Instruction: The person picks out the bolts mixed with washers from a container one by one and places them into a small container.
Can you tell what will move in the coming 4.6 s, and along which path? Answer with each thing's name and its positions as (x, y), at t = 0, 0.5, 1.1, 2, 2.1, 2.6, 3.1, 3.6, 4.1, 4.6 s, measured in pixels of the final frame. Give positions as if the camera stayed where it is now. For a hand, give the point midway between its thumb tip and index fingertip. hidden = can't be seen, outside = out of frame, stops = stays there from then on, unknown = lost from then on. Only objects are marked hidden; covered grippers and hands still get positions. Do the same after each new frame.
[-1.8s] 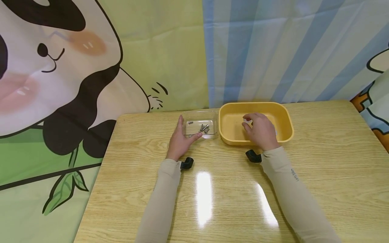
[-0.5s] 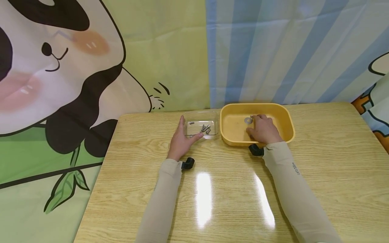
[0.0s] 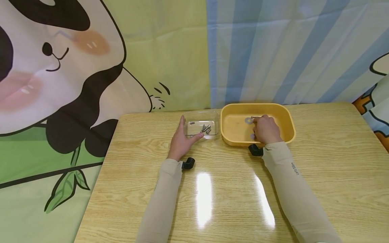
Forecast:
small metal bolt: hidden hidden hidden hidden hidden (250, 122) (245, 121) (237, 120) (231, 121) (223, 122)
right hand: (253, 125) (255, 128) (254, 129) (255, 127) (255, 126) (251, 123) (245, 121) (239, 122) (231, 122) (223, 123)

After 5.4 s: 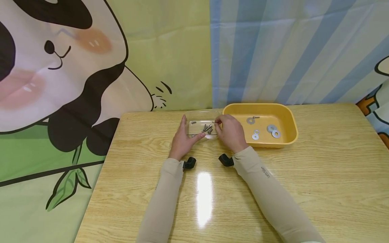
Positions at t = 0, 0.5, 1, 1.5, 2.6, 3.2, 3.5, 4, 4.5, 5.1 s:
right hand: (214, 123) (211, 124) (208, 126) (208, 127) (221, 121) (231, 120) (236, 120) (244, 119) (250, 119) (251, 120)

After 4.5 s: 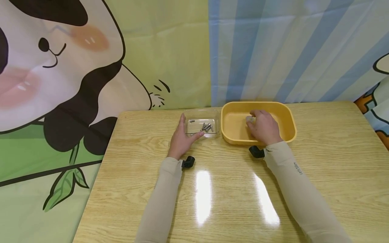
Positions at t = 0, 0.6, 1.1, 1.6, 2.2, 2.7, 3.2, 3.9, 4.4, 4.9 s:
small metal bolt: (255, 116) (255, 116) hidden hidden (254, 121) (252, 120) (248, 118) (233, 118) (224, 119) (215, 121)
right hand: (248, 118) (249, 118) (251, 120) (255, 122) (254, 126) (252, 123) (247, 119) (233, 120) (223, 121) (214, 123)

